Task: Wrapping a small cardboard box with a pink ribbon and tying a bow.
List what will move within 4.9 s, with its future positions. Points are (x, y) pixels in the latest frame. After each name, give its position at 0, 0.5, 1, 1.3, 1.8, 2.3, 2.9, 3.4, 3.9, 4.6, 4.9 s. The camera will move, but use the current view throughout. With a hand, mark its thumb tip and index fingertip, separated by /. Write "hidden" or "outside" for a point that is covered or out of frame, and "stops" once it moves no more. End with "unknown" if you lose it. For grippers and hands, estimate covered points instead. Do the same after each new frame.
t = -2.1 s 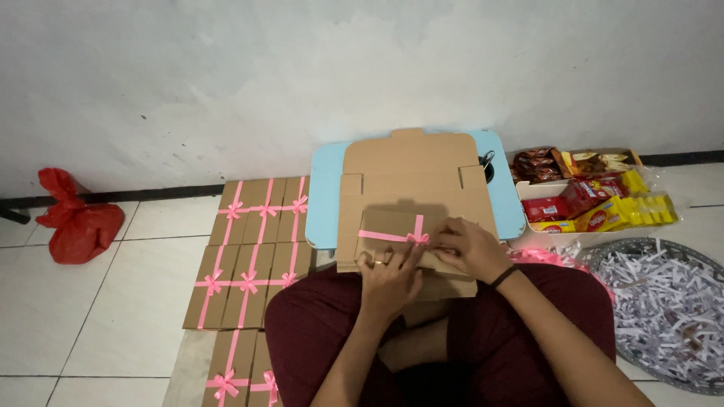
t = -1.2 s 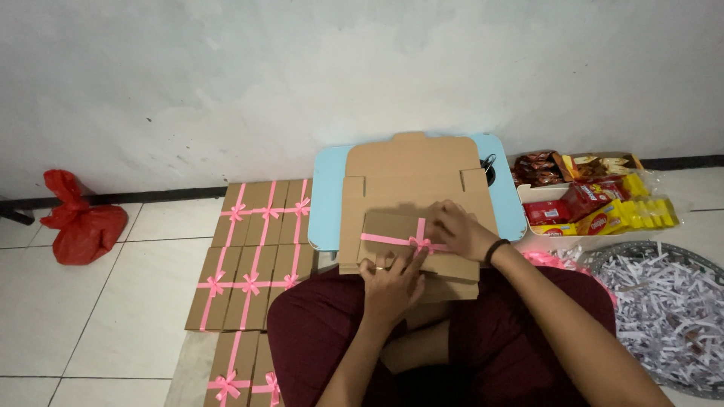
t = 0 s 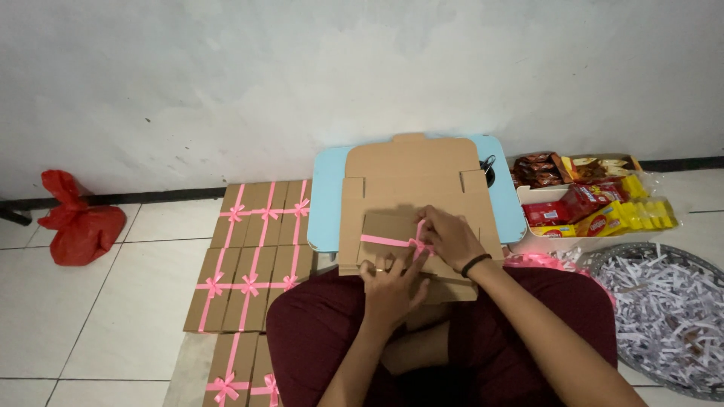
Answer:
left hand: (423, 280)/(429, 250) (421, 286)/(421, 257) (421, 273)/(423, 244) (421, 283)/(426, 250) (422, 292)/(428, 252) (410, 290)/(407, 247) (408, 243)/(408, 231) (411, 244)/(408, 237) (413, 242)/(420, 230) (410, 237)/(417, 220) (411, 241)/(413, 225)
right hand: (424, 234)/(418, 224) (431, 226)/(428, 220) (434, 253)/(432, 249) (436, 259)/(438, 258) (430, 241)/(439, 223) (446, 238)/(449, 227) (427, 259)/(428, 254) (426, 263)/(425, 257) (425, 262)/(425, 256) (429, 258)/(425, 253) (427, 243)/(428, 237)

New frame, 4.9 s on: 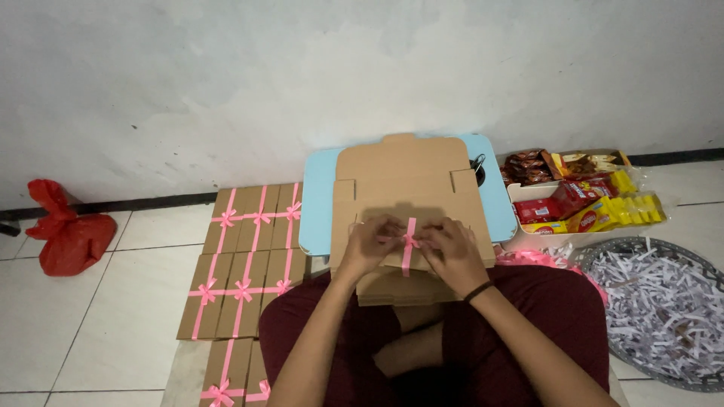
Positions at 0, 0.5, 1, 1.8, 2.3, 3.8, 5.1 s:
left hand: (403, 243)/(405, 227) (402, 241)/(408, 229) (403, 242)/(406, 231) (406, 240)/(405, 235) (408, 237)/(404, 233) (403, 240)/(396, 236) (417, 283)/(420, 248)
right hand: (419, 244)/(420, 239) (416, 242)/(414, 237) (410, 238)/(416, 238) (418, 246)/(424, 243) (420, 254)/(421, 248) (415, 270)/(411, 259) (413, 235)/(426, 236)

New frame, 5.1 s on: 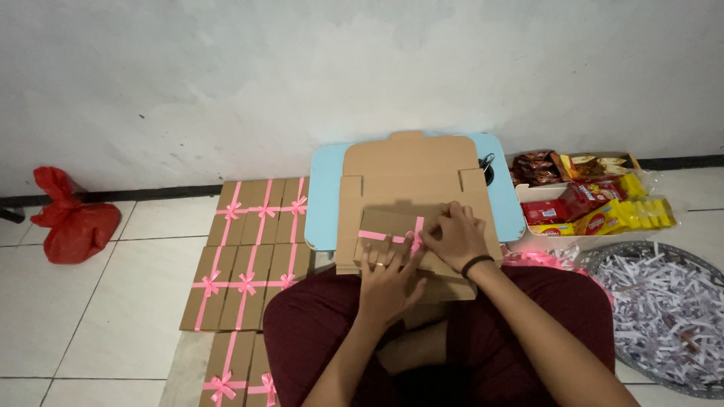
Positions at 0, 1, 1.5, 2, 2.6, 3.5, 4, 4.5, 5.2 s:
small cardboard gift box: (416, 241) (417, 243) (428, 249) (436, 265) (442, 320) (440, 308) (420, 275) (424, 277) (426, 280)
pink ribbon with bow: (416, 240) (417, 239) (429, 251) (438, 265) (452, 307) (447, 298) (421, 277) (425, 279) (427, 282)
left hand: (422, 281)/(427, 246) (365, 269)/(346, 238) (367, 261)/(362, 255) (375, 274)/(360, 259) (386, 328)/(408, 274) (370, 304)/(372, 271) (365, 280)/(340, 256) (364, 280)/(341, 258) (362, 281)/(346, 259)
right hand: (420, 233)/(433, 234) (481, 230)/(479, 219) (493, 250)/(501, 224) (499, 260)/(504, 233) (505, 265)/(511, 230) (520, 259)/(521, 228) (496, 269)/(494, 238) (492, 273)/(501, 246) (496, 274)/(494, 245)

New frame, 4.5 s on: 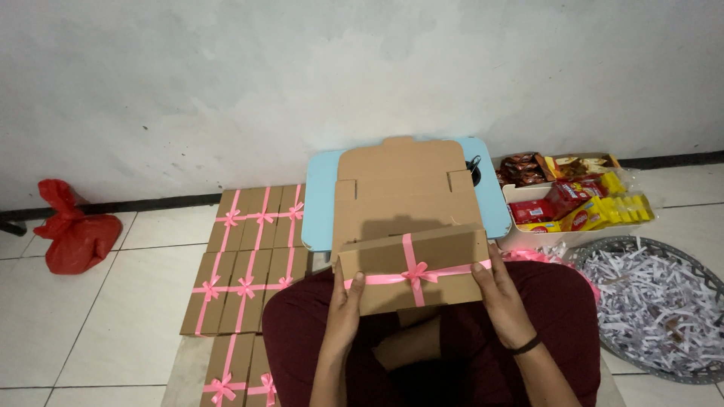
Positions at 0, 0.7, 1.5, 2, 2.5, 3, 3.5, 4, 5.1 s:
small cardboard gift box: (415, 271) (417, 275) (419, 274) (419, 276) (419, 276) (413, 253) stops
pink ribbon with bow: (416, 274) (418, 276) (420, 276) (421, 281) (422, 279) (413, 252) (408, 249) stops
left hand: (358, 275)/(337, 257) (356, 276)/(341, 258) (349, 277)/(340, 260) (347, 279)/(348, 254) (347, 280)/(340, 260) (414, 290)/(399, 258) (442, 285)/(416, 248) (439, 281)/(419, 251) (449, 289)/(425, 247)
right hand: (478, 264)/(487, 241) (482, 265)/(481, 240) (507, 256)/(484, 237) (501, 261)/(483, 238) (501, 260)/(485, 237) (479, 245)/(484, 230) (467, 246)/(472, 232) (467, 248)/(470, 236) (464, 249)/(468, 237)

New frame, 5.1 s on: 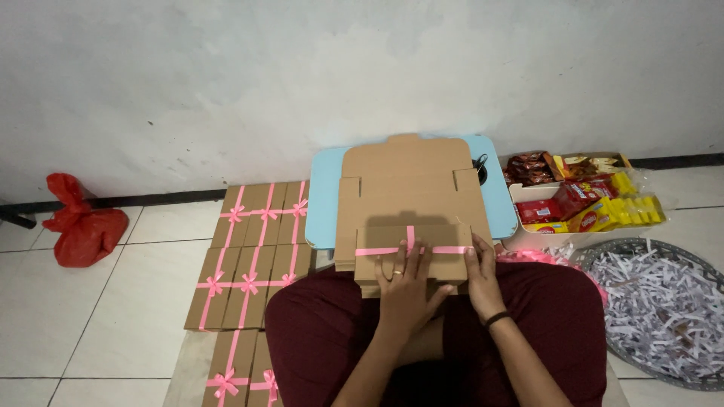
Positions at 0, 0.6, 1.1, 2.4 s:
small cardboard gift box: (413, 252) (420, 255) (404, 243) (154, 394)
pink ribbon with bow: (412, 249) (420, 253) (404, 243) (150, 390)
left hand: (453, 289)/(430, 246) (355, 269)/(337, 242) (333, 270)/(335, 246) outside
right hand: (470, 248)/(474, 236) (489, 253)/(490, 232) (513, 267)/(495, 239) (439, 311)/(429, 320)

